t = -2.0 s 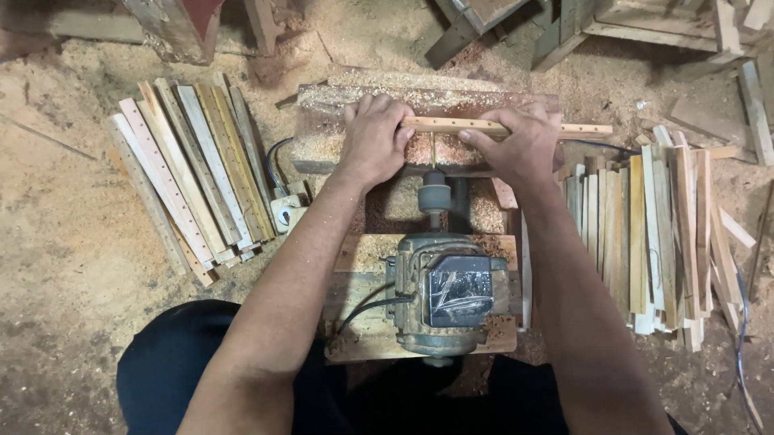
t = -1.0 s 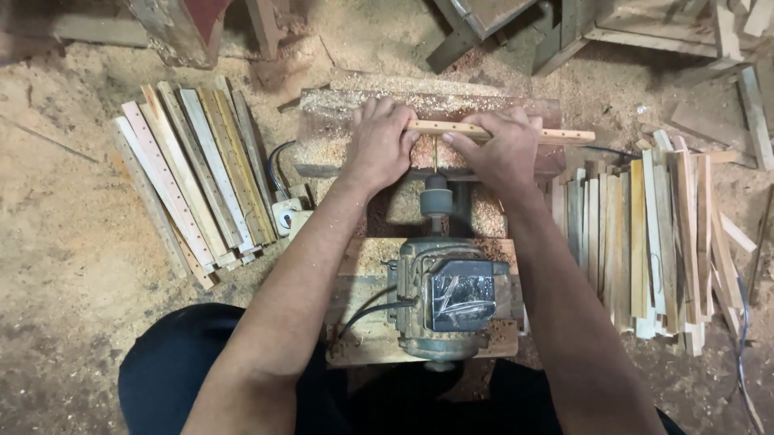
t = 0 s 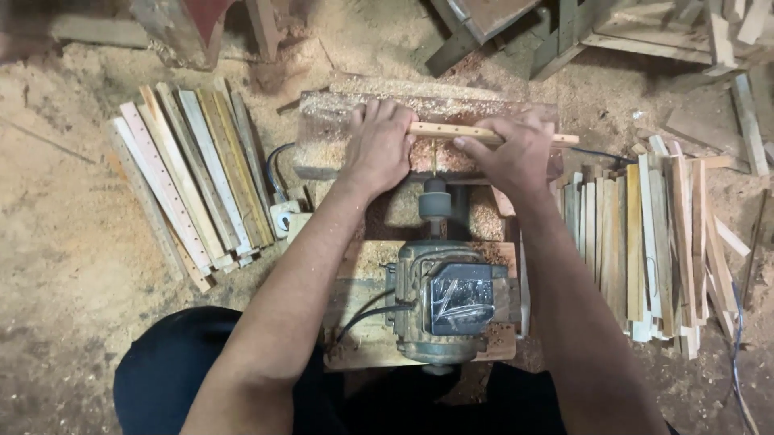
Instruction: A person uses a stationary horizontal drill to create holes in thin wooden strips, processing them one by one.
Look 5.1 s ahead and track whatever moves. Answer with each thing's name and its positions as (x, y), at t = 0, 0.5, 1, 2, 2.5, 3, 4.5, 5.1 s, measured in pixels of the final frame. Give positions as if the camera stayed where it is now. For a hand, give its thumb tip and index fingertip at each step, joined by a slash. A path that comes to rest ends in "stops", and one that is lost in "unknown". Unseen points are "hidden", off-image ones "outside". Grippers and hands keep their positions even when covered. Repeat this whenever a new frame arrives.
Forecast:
reddish-tan wooden strip with holes: (470, 133) (469, 135) (457, 129) (441, 129) (430, 130) (420, 126) (396, 127) (385, 122)

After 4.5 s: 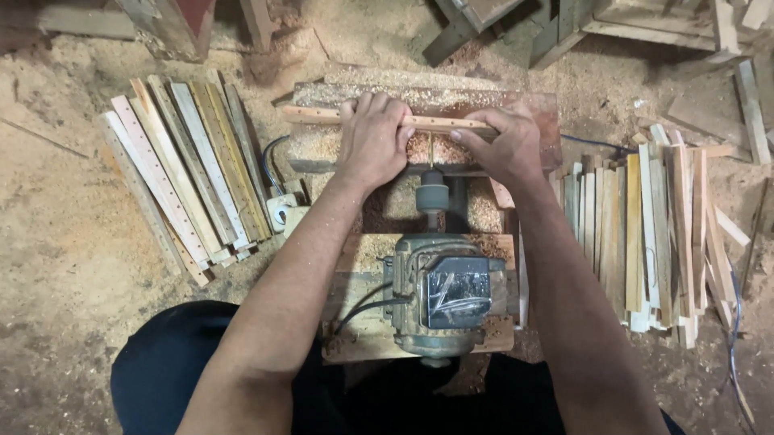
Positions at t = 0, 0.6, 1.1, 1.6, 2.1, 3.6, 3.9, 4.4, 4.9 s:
reddish-tan wooden strip with holes: (391, 120) (380, 115) (374, 117) (364, 113) (354, 115) (337, 117) (331, 128) (226, 185) (142, 181)
left hand: (414, 132)/(404, 126) (411, 131)/(410, 120) (412, 133)/(403, 125) (403, 127)/(402, 119) (412, 132)/(404, 126) (400, 127)/(392, 115) (313, 153)/(312, 150) (207, 208)/(218, 196) (141, 191)/(144, 182)
right hand: (458, 136)/(467, 123) (454, 133)/(461, 115) (453, 133)/(459, 123) (456, 132)/(462, 116) (450, 135)/(456, 124) (443, 136)/(442, 122) (439, 122)/(438, 110) (224, 245)/(254, 231) (135, 254)/(144, 242)

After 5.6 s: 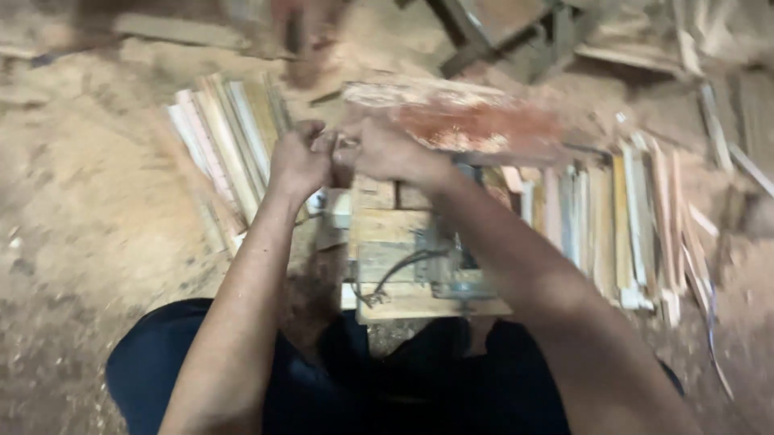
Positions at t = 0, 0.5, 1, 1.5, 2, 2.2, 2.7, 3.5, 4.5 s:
pale yellow wooden strip: hidden hidden hidden (617, 229) (635, 161) (586, 132) (528, 120) (534, 121) (523, 120)
left hand: (331, 132)/(321, 125) (603, 178)/(600, 170) (612, 237)/(590, 237) (623, 239)/(600, 234) (573, 183)/(563, 174) (503, 143)/(503, 136) (441, 122)/(443, 109) (450, 125)/(449, 114) (448, 124)/(445, 114)
right hand: (328, 154)/(333, 147) (595, 197)/(614, 217) (547, 241)/(541, 245) (583, 246)/(570, 234) (622, 171)/(626, 169) (526, 145)/(536, 115) (482, 129)/(492, 99) (483, 126)/(494, 107) (487, 122)/(497, 102)

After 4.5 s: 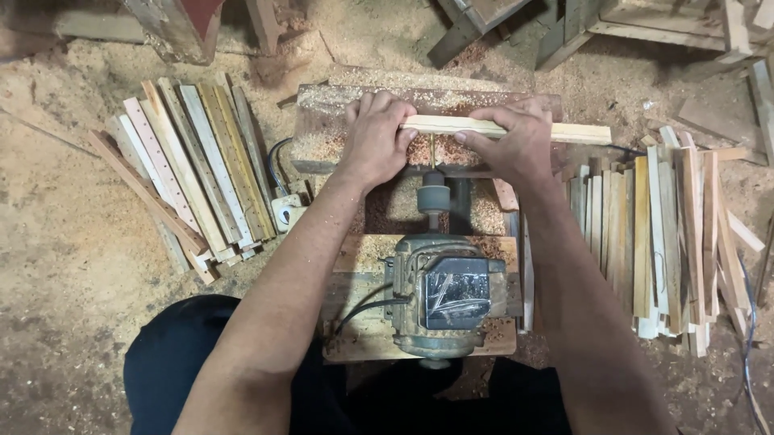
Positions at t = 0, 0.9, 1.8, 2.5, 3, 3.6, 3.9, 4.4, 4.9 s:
pale yellow wooden strip: (505, 129) (489, 127) (476, 123) (470, 128) (451, 125) (451, 127) (433, 122) (429, 124) (412, 122)

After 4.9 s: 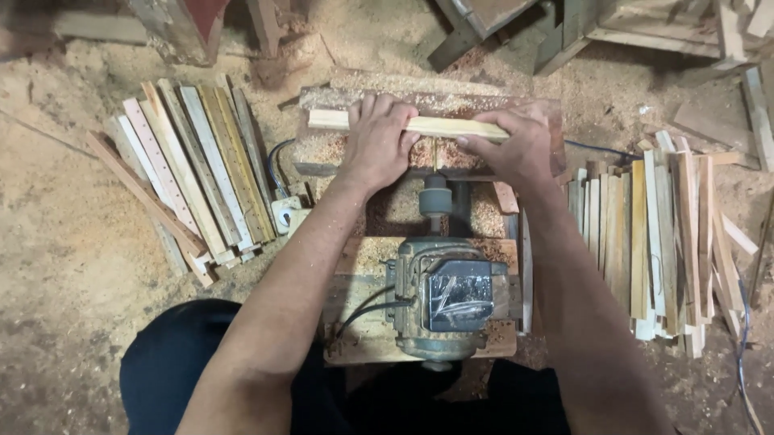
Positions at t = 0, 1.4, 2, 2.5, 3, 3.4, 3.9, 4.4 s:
pale yellow wooden strip: (415, 124) (396, 123) (380, 120) (378, 124) (363, 120) (359, 122) (344, 118) (344, 120)
right hand: (462, 143)/(473, 120) (458, 141)/(467, 119) (455, 144)/(465, 120) (459, 141)/(466, 122) (454, 142)/(461, 119) (453, 143)/(460, 123) (449, 139)/(454, 118) (450, 144)/(453, 124)

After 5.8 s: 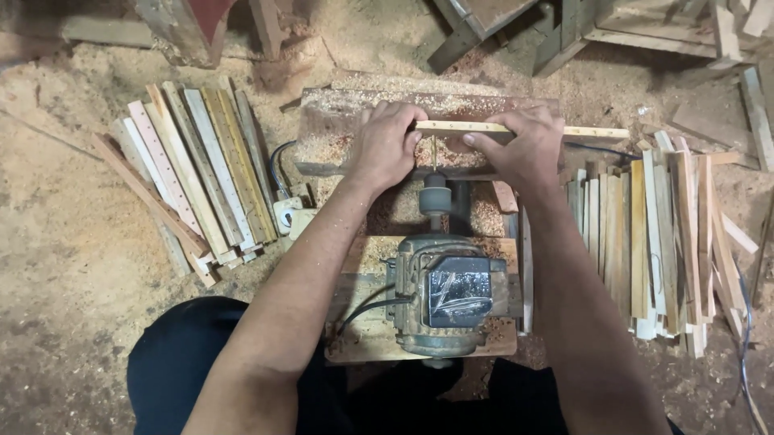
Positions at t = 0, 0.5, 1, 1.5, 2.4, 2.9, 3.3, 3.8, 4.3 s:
pale yellow wooden strip: (521, 129) (521, 129) (510, 132) (508, 132) (491, 131) (490, 132) (491, 130) (490, 131) (473, 129)
left hand: (420, 138)/(425, 121) (422, 139)/(425, 124) (422, 136)/(419, 123) (420, 137)/(412, 132) (418, 134)/(412, 129) (415, 135)/(409, 130) (419, 135)/(410, 133) (416, 136)/(409, 136) (419, 139)/(414, 131)
right hand: (471, 136)/(488, 121) (471, 139)/(488, 124) (452, 143)/(469, 126) (454, 142)/(471, 130) (449, 139)/(467, 126) (447, 141)/(464, 129) (448, 142)/(467, 129) (449, 144)/(465, 130) (462, 142)/(479, 126)

